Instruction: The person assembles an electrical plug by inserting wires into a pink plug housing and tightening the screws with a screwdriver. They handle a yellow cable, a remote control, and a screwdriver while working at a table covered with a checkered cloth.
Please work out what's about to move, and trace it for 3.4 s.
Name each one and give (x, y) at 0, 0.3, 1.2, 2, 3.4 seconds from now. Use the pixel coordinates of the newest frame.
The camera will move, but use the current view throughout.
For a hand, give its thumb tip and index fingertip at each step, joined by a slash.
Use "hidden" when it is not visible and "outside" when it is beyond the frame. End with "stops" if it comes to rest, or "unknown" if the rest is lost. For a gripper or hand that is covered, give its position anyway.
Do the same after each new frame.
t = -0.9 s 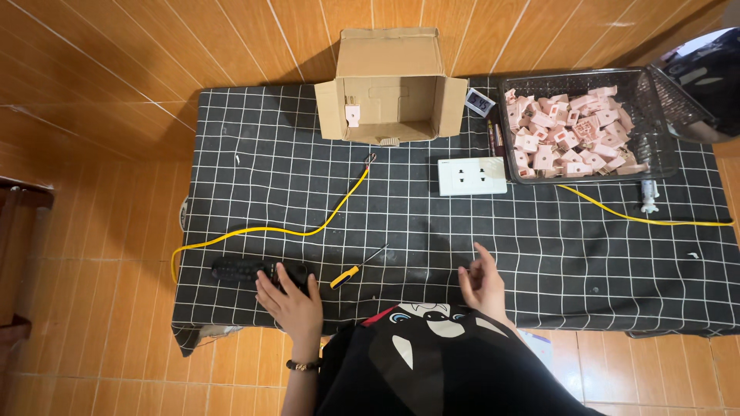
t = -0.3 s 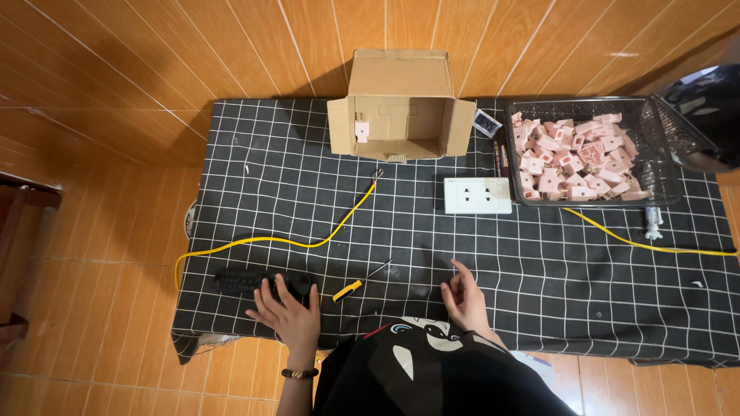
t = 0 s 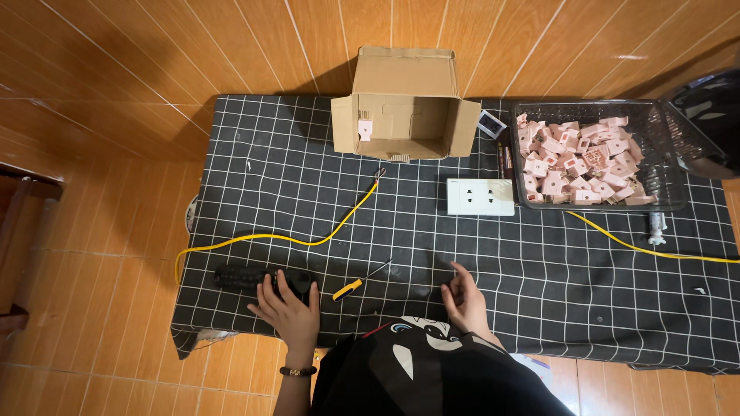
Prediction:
right hand: (445, 288)/(451, 264) (441, 292)/(446, 266) (442, 290)/(444, 270) (443, 290)/(445, 270) (513, 233)/(510, 236)

